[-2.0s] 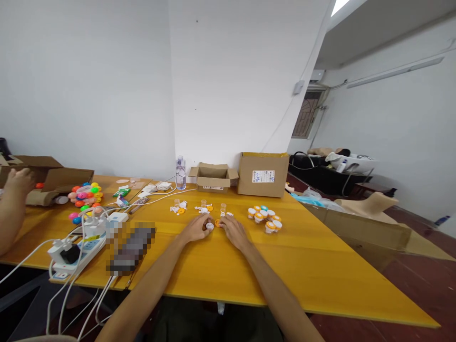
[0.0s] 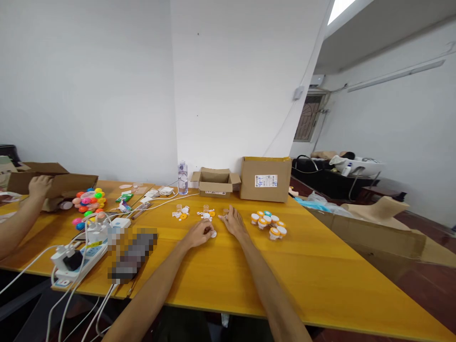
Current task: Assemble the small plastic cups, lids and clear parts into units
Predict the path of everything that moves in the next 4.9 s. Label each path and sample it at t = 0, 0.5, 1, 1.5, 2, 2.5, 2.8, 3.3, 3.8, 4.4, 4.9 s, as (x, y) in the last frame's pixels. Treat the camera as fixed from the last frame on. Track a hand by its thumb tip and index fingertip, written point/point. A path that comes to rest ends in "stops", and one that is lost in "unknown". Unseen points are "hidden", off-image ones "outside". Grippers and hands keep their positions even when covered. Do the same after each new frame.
right hand: (220, 215)/(225, 206) (217, 227)/(215, 229) (215, 233)/(213, 235) (216, 234)/(213, 236) (212, 240)/(212, 235) (211, 241)/(212, 234) (211, 241)/(212, 234) (211, 241)/(212, 235) (211, 241)/(212, 235) (212, 243)/(213, 233) (215, 235)/(213, 236)

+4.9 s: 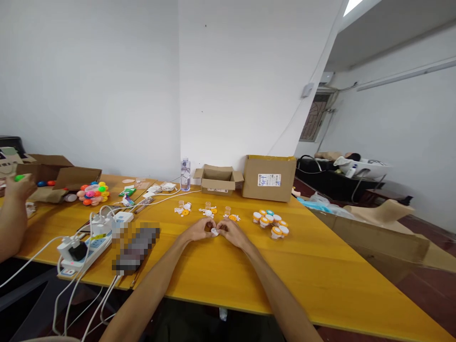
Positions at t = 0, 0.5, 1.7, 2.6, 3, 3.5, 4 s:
right hand: (217, 232)/(215, 233) (219, 231)/(214, 233) (229, 225)/(227, 227) (216, 231)/(213, 233) (215, 230)/(213, 232) (231, 223)/(229, 225) (226, 225)/(226, 226)

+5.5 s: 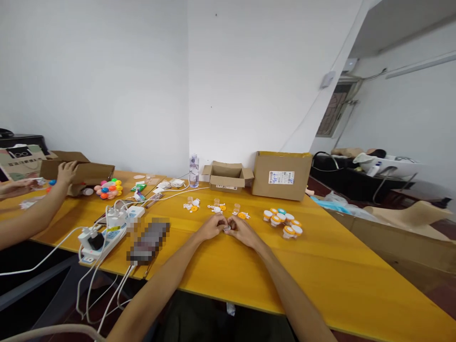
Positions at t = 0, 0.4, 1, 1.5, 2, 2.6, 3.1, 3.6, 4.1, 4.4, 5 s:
white round plastic lid: (227, 229) (227, 228) (230, 221) (243, 227) (250, 228) (248, 223) (248, 223) (249, 224) hidden hidden hidden
small white plastic insert: hidden hidden (227, 228) (227, 228) (227, 228) (227, 228) (227, 228) (232, 225) (235, 221) hidden hidden
left hand: (225, 227)/(226, 230) (224, 223)/(225, 225) (222, 219)/(222, 223) (223, 223)/(225, 226) (226, 224)/(227, 226) (235, 221)/(236, 222) (229, 223)/(231, 223) (233, 226)/(231, 224) (227, 221)/(227, 217) (225, 232)/(229, 234) (228, 234)/(231, 236)
right hand: (225, 232)/(227, 228) (226, 232)/(227, 228) (229, 223)/(231, 223) (245, 229)/(244, 232) (252, 229)/(250, 233) (250, 226)/(245, 227) (244, 227)/(237, 222) (247, 227)/(244, 216) (231, 224)/(242, 211) (230, 215)/(241, 205) (232, 206)/(238, 202)

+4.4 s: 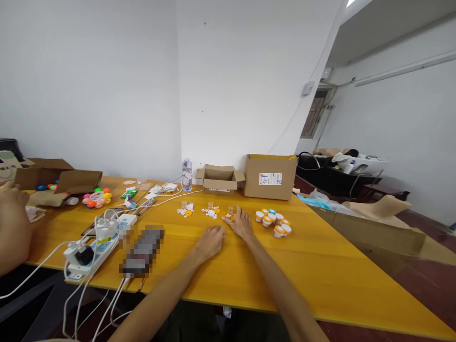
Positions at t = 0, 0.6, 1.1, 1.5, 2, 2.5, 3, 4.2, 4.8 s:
orange plastic ring: (233, 218) (234, 214) (234, 211) stops
left hand: (220, 236)/(224, 237) (223, 237)/(226, 239) (219, 232)/(217, 228) (221, 231)/(218, 222) (223, 224)/(220, 214) (222, 216)/(219, 208) (221, 210)/(219, 203) (230, 228)/(230, 225) (230, 228)/(229, 226)
right hand: (224, 218)/(234, 207) (226, 209)/(231, 204) (224, 210)/(234, 201) (231, 220)/(236, 208) (254, 219)/(253, 210) (258, 223)/(255, 212) (257, 230)/(249, 220) (257, 215)/(258, 208) (246, 222)/(244, 216)

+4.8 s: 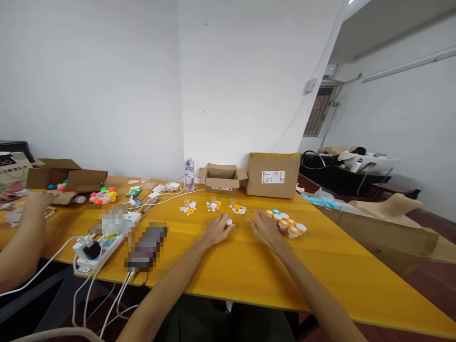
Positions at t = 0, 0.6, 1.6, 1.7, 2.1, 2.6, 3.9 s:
left hand: (232, 226)/(231, 224) (230, 222)/(230, 220) (230, 218)/(231, 223) (230, 217)/(230, 224) (230, 216)/(228, 225) stops
right hand: (249, 220)/(246, 214) (226, 225)/(227, 224) (226, 226)/(228, 226) (226, 227)/(228, 226) (225, 228)/(229, 225) stops

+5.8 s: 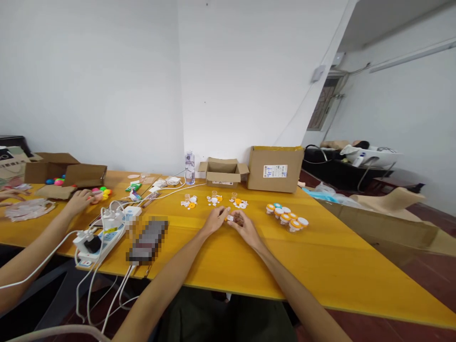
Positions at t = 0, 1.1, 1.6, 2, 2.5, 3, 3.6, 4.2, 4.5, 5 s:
small clear plastic cup: (233, 219) hidden (232, 217) (239, 215) (243, 219) (254, 212) (257, 211) stops
left hand: (230, 208)/(224, 218) (230, 207)/(223, 217) (228, 206)/(223, 217) (226, 203)/(221, 212) (232, 212)/(225, 213) (232, 220)/(229, 218) stops
right hand: (227, 221)/(229, 217) (228, 218)/(229, 218) (227, 220)/(230, 218) (237, 214)/(237, 213) (241, 220)/(242, 220) (250, 210)/(253, 209) (255, 210)/(258, 207) (226, 224)/(225, 220) stops

